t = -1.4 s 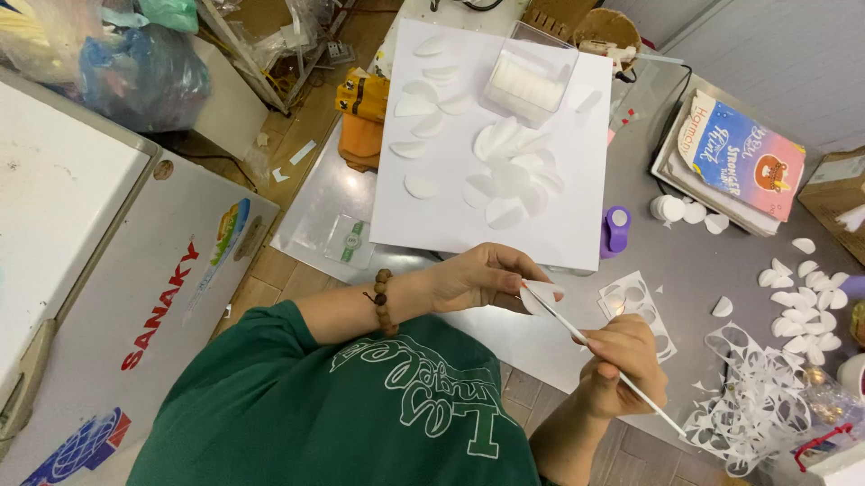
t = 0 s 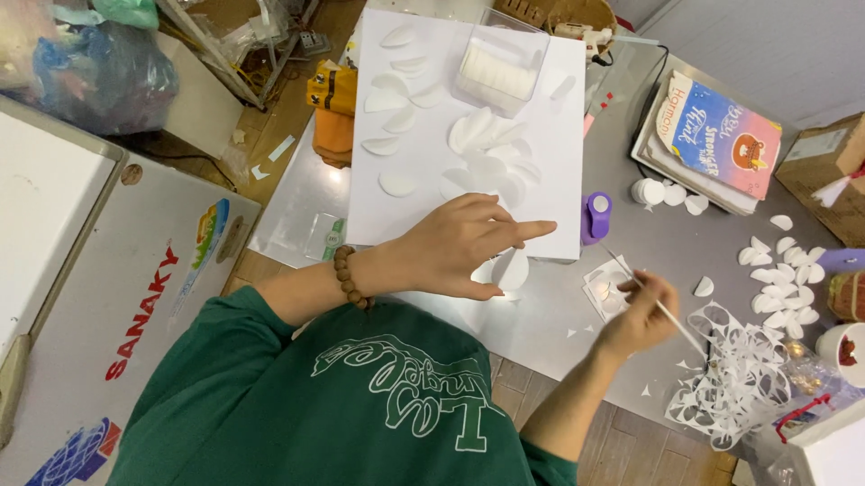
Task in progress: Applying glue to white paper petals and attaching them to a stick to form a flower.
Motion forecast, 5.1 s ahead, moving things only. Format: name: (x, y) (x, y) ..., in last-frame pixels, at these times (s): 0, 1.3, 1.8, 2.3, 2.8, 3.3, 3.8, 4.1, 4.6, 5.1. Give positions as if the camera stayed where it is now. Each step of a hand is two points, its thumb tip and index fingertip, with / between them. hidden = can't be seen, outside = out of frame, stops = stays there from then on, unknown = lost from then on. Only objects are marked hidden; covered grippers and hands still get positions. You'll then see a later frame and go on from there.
thin white paintbrush: (658, 305) (586, 343) (574, 313) (594, 322) (596, 322) (601, 322) (576, 309) (578, 304) stops
layered white paper petal: (511, 271) (513, 282) (542, 322) (562, 307) (564, 306) (567, 304) (525, 283) (529, 275) (531, 270) (533, 268)
left hand: (497, 292)/(551, 223) (499, 302)/(567, 242) (527, 342)/(569, 285) (513, 158)/(502, 144) (510, 121)/(506, 121) (523, 156)/(514, 149) (530, 253)/(535, 242) (536, 256)/(540, 251) (545, 260)/(539, 257) (543, 250)/(535, 256)
right hand: (660, 280)/(639, 278) (589, 322)/(563, 312) (567, 325)/(555, 315) (574, 314)/(568, 308) (577, 314)/(574, 307) (579, 310)/(576, 309) (535, 289)/(545, 282) (541, 281)/(550, 276) (543, 276)/(550, 272) (545, 275)/(552, 272)

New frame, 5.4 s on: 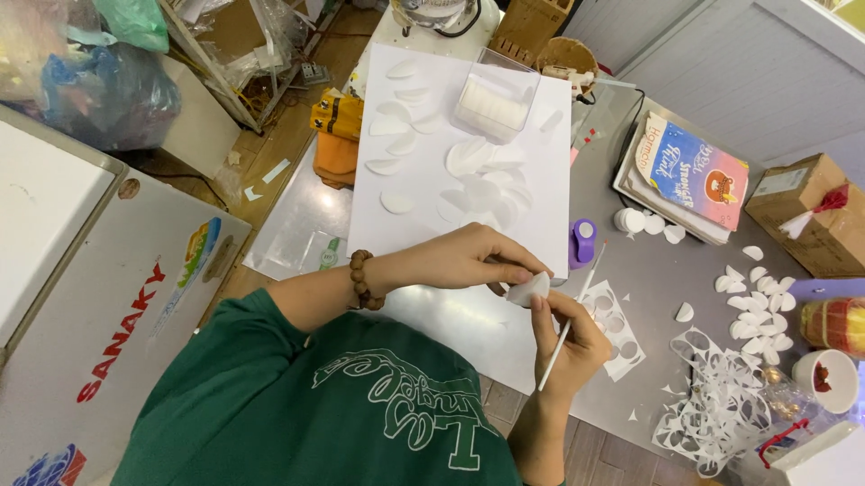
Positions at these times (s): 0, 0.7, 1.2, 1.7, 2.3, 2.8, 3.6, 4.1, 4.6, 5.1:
thin white paintbrush: (570, 319) (569, 317) (567, 318) (576, 312) (578, 314) (534, 313) (535, 323) (549, 327) (525, 316) (523, 305)
layered white paper petal: (528, 290) (526, 291) (520, 300) (509, 327) (511, 322) (403, 319) hidden hidden (378, 182) (378, 182)
folded white paper petal: hidden hidden hidden hidden hidden hidden hidden (465, 147) (467, 295) (474, 286)
left hand: (526, 279)/(543, 273) (527, 286)/(544, 271) (523, 288)/(532, 275) (515, 281)/(522, 274) (521, 276)/(521, 264) (468, 294)/(475, 277) (469, 158)/(459, 148) (472, 151)/(466, 147) (477, 279)/(480, 269) (470, 277)/(469, 271)
right hand: (535, 295)/(543, 291) (540, 293)/(546, 290) (536, 298)/(544, 292) (516, 301)/(534, 291) (525, 290)/(548, 311) (492, 297)/(514, 314) (500, 310)/(507, 311) (510, 313)/(516, 313) (489, 306)/(494, 299) (489, 298)/(499, 288)

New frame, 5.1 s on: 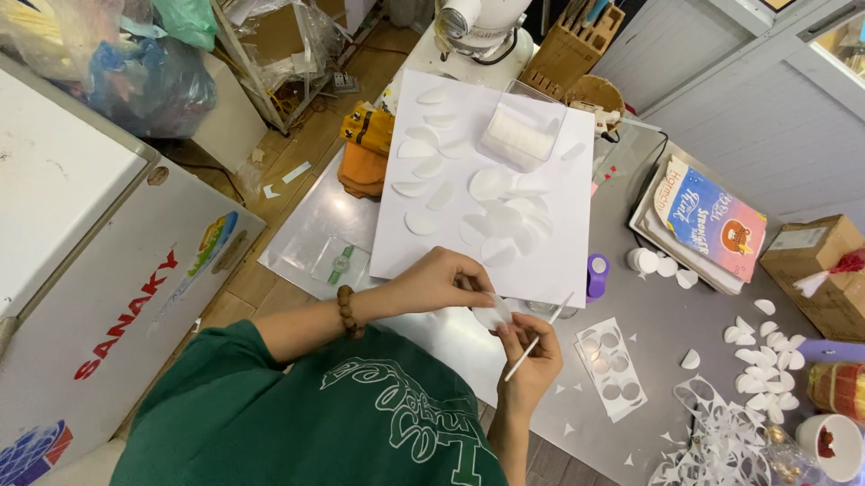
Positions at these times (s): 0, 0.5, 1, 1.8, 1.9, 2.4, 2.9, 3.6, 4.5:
thin white paintbrush: (538, 337) (568, 361) (570, 359) (574, 354) (572, 353) (561, 336) (554, 330) (551, 328) (558, 331)
folded white paper petal: (492, 313) (534, 324) (535, 304) (538, 311) (535, 314) (530, 309) (522, 308) (523, 306) (532, 328)
white half-circle paper petal: hidden hidden (507, 268) (526, 295) (522, 300) hidden hidden hidden hidden
left hand: (490, 304)/(488, 298) (498, 226)/(488, 208) (520, 301)/(527, 288) (528, 302)/(542, 280) (527, 303)/(543, 287) (529, 289)/(539, 297) (521, 287)/(525, 297) (516, 293)/(525, 290) (517, 309)/(535, 296)
right hand: (504, 326)/(515, 318) (543, 335)/(554, 332) (545, 331)/(556, 328) (550, 330)/(559, 331) (544, 327)/(555, 327) (536, 314)/(555, 311) (527, 314)/(545, 307) (542, 325)/(541, 314) (570, 338)/(564, 322)

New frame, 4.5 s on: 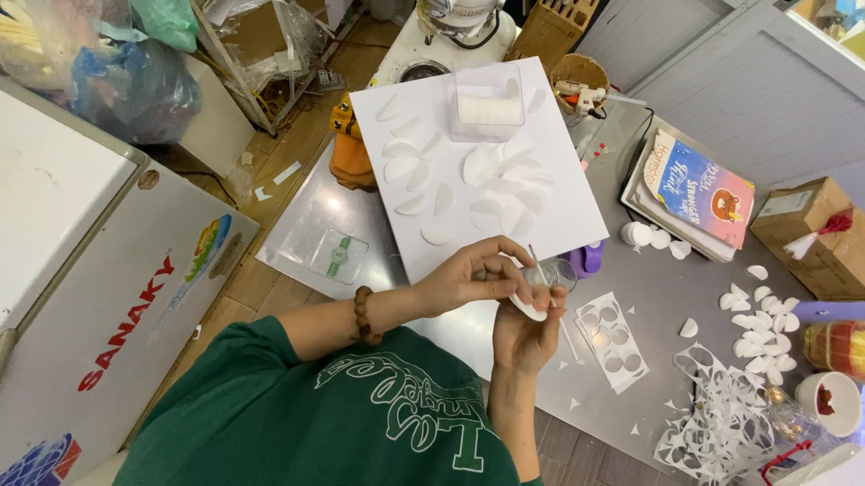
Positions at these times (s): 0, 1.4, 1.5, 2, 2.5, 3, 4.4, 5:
thin white paintbrush: (554, 305) (553, 328) (556, 340) (576, 316) (655, 340) (577, 287) (631, 348) (594, 300)
folded white paper petal: (528, 302) (521, 298) (519, 287) (526, 304) (517, 287) (492, 278) (520, 299) (521, 316)
left hand: (512, 283)/(529, 270) (505, 303)/(526, 288) (500, 280)/(528, 278) (509, 287)/(531, 293) (500, 273)/(523, 279) (474, 264)/(498, 270) (502, 283)/(527, 290) (507, 295)/(528, 305)
right hand: (566, 310)/(560, 295) (515, 331)/(528, 304) (513, 330)/(531, 300) (541, 308)/(540, 286) (664, 345)/(655, 314) (570, 278)/(573, 285) (620, 379)/(610, 339) (527, 309)/(559, 315)

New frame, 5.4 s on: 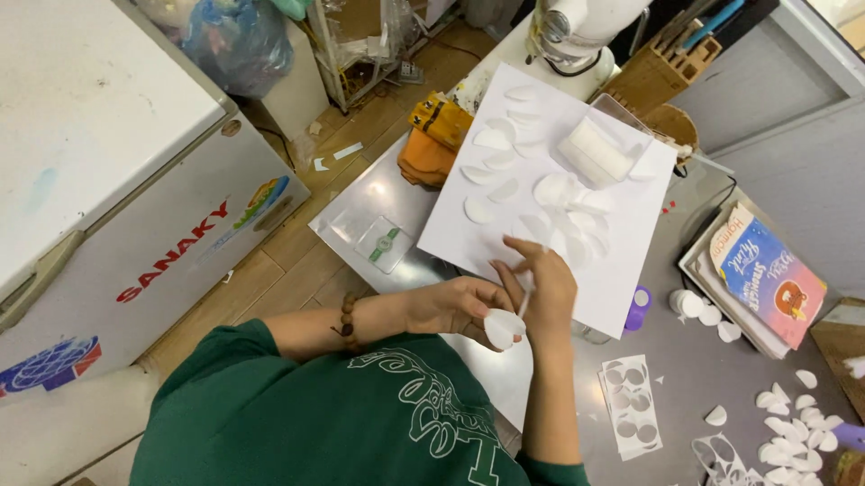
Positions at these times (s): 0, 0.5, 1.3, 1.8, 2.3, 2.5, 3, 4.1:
thin white paintbrush: (530, 290) (544, 247) (590, 312) (580, 320) (609, 351) (612, 354) (619, 373) (617, 338)
folded white paper petal: (503, 328) (468, 261) (521, 287) (523, 286) (528, 306) (532, 311) (538, 333) (565, 321)
rounded white paper petal: (478, 209) (506, 217) (526, 281) (528, 281) hidden hidden hidden hidden
left hand: (489, 310)/(512, 320) (449, 253)/(476, 254) (503, 280)/(517, 272) (504, 290)/(522, 274) (518, 307)/(526, 295) (522, 310)/(535, 297) (527, 340)/(538, 327) (561, 318)/(588, 305)
right hand: (495, 262)/(515, 254) (507, 220)/(527, 225) (528, 285)/(556, 316) (518, 286)/(544, 324) (528, 310)/(561, 341) (532, 316)/(570, 349) (535, 349)/(579, 364) (572, 324)/(590, 338)

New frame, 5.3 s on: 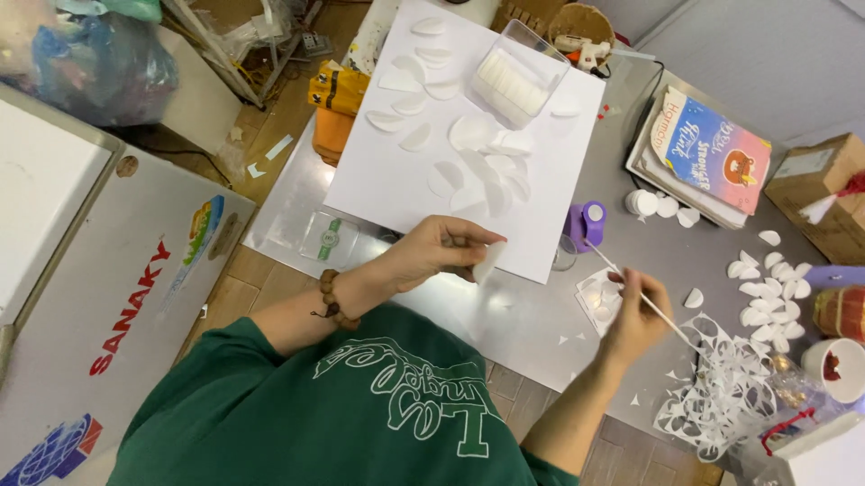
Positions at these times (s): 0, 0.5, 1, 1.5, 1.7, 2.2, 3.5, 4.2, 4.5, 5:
thin white paintbrush: (641, 294) (594, 344) (597, 345) (589, 357) (598, 346) (597, 352) (597, 326) (580, 322) (590, 317) (630, 285)
folded white paper petal: (488, 262) (510, 294) (508, 294) (508, 294) (507, 295) (508, 295) (568, 309) (550, 302) (554, 293) (579, 247)
white half-circle paper petal: hidden hidden hidden hidden hidden hidden hidden hidden (538, 146) (580, 230)
left hand: (482, 254)/(499, 240) (505, 282)/(527, 274) (504, 284)/(525, 274) (505, 283)/(525, 273) (503, 284)/(524, 274) (504, 283)/(524, 273) (505, 143)/(500, 142) (524, 155)/(524, 146) (535, 146)/(529, 138) (565, 231)/(556, 228)
right hand: (632, 274)/(629, 272) (598, 347)/(591, 321) (599, 342)/(591, 319) (587, 352)/(578, 331) (599, 341)/(591, 320) (600, 353)/(591, 329) (581, 310)/(580, 306) (561, 306)/(562, 299) (567, 299)/(572, 291) (596, 252)/(603, 253)

